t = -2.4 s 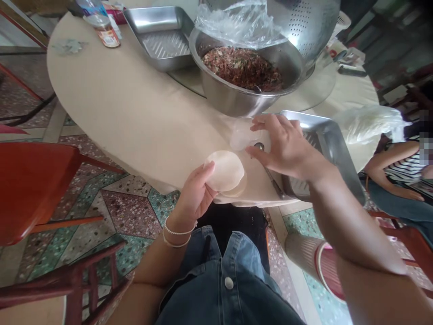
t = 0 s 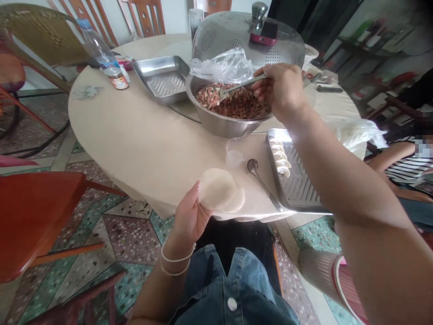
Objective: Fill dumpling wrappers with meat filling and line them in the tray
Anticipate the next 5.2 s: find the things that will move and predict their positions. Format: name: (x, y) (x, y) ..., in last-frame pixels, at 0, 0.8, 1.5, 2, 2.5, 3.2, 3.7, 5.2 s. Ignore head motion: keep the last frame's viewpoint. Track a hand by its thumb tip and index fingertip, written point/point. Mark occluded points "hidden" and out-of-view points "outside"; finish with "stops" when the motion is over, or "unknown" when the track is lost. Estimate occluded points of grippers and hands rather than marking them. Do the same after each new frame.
round dumpling wrapper: (217, 189) (222, 187) (227, 194) (229, 202) (219, 192) (218, 183) (225, 189) (219, 188)
long metal filling spoon: (242, 86) (249, 197) hidden hidden (259, 117) stops
left hand: (200, 180)/(209, 172) (207, 173)/(220, 169) (211, 181)/(232, 173) (212, 188)/(231, 178) (204, 182)/(221, 171) (201, 176)/(214, 162) (208, 178)/(221, 166) (193, 177)/(215, 166)
right hand: (263, 74)/(254, 76) (284, 225)/(270, 230) unknown

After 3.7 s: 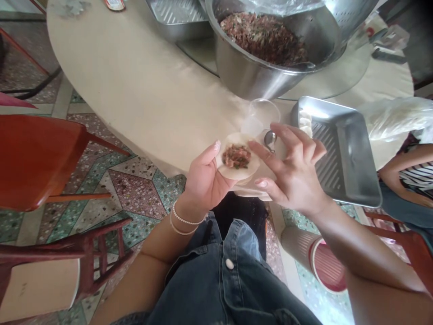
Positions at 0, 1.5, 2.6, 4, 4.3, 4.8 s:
round dumpling wrapper: (237, 157) (230, 155) (242, 161) (251, 162) (252, 163) (258, 168)
left hand: (219, 141)/(237, 130) (202, 136)/(229, 129) (214, 136)/(252, 132) (226, 150)/(257, 139) (231, 153)/(270, 142) (241, 149)/(271, 141)
right hand: (251, 186)/(248, 144) (254, 117)/(259, 131) (251, 209)/(239, 179) (264, 165)/(267, 157) (258, 169)/(260, 156) (261, 173)/(266, 154)

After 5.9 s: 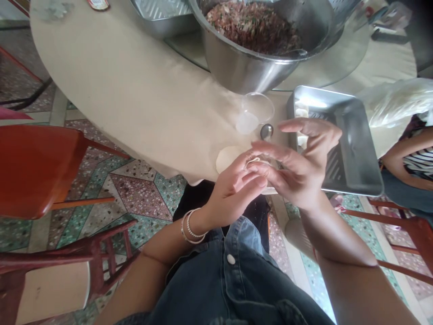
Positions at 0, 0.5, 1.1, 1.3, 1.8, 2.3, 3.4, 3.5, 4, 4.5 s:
round dumpling wrapper: (260, 162) (255, 167) (262, 166) (262, 166) (261, 169) (260, 174) (251, 169) (250, 172) (260, 172) (254, 172)
left hand: (266, 182)/(269, 148) (263, 180)/(269, 167) (255, 168)/(258, 148) (259, 170)/(259, 153) (264, 175)/(251, 152) (268, 179)/(262, 151) (255, 164)/(260, 167) (258, 167)/(262, 170) (240, 167)/(252, 146) (243, 154)/(265, 153)
right hand: (252, 165)/(254, 147) (257, 169)/(247, 155) (269, 207)/(283, 137) (266, 221)/(266, 150) (251, 227)/(271, 155) (258, 227)/(260, 164) unknown

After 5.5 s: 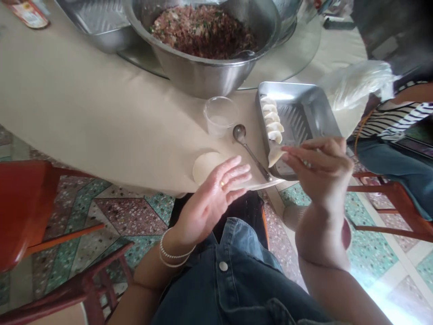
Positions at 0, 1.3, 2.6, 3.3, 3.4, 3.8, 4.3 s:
round dumpling wrapper: (206, 167) (206, 167) (213, 179) (205, 171) (206, 173) (202, 173) (202, 175)
long metal filling spoon: (244, 54) (244, 54) (244, 54) (222, 53) (217, 53) outside (203, 19)
left hand: (216, 174)/(242, 161) (205, 164)/(209, 157) (212, 177)/(224, 163) (187, 159)/(203, 147) (189, 159)/(205, 148) (185, 159)/(200, 150) (187, 162)/(199, 152)
right hand: (279, 161)/(279, 152) (219, 168)/(215, 151) (235, 170)/(223, 163) (247, 33)/(235, 30) (228, 23)/(231, 37) outside outside/(212, 16)

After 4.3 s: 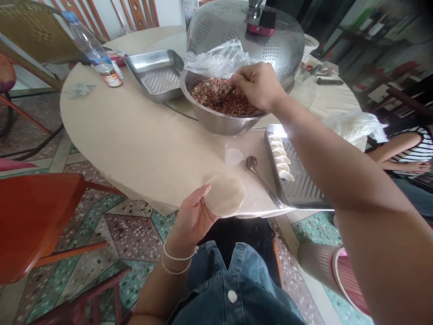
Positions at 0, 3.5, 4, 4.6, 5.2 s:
round dumpling wrapper: (224, 196) (220, 187) (226, 195) (214, 187) (217, 178)
long metal filling spoon: (230, 91) hidden (261, 100) (267, 102) (267, 102)
left hand: (211, 184)/(221, 177) (204, 175)/(224, 168) (208, 182)/(228, 179) (196, 179)/(210, 167) (201, 171)/(215, 161)

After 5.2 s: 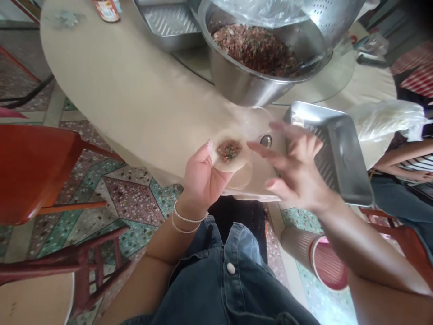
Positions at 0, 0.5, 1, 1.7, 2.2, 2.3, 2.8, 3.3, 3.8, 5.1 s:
round dumpling wrapper: (229, 151) (234, 159) (226, 156) (229, 156) (230, 156) (235, 158) (234, 158) (241, 169) (249, 178) (253, 166)
left hand: (212, 141)/(231, 130) (215, 146)/(235, 134) (208, 143)/(228, 136) (207, 140)/(236, 135) (210, 140)/(233, 129) (214, 141)/(241, 130) (209, 141)/(245, 138) (217, 147)/(257, 148) (223, 152)/(262, 157) (233, 162)/(264, 155)
right hand: (263, 184)/(249, 145) (255, 184)/(247, 143) (254, 120)/(254, 134) (261, 127)/(250, 133) (243, 153)/(235, 135) (235, 180)/(228, 148) (236, 217)/(226, 174) (243, 218)/(232, 186) (263, 212)/(260, 198) (265, 172)/(269, 168)

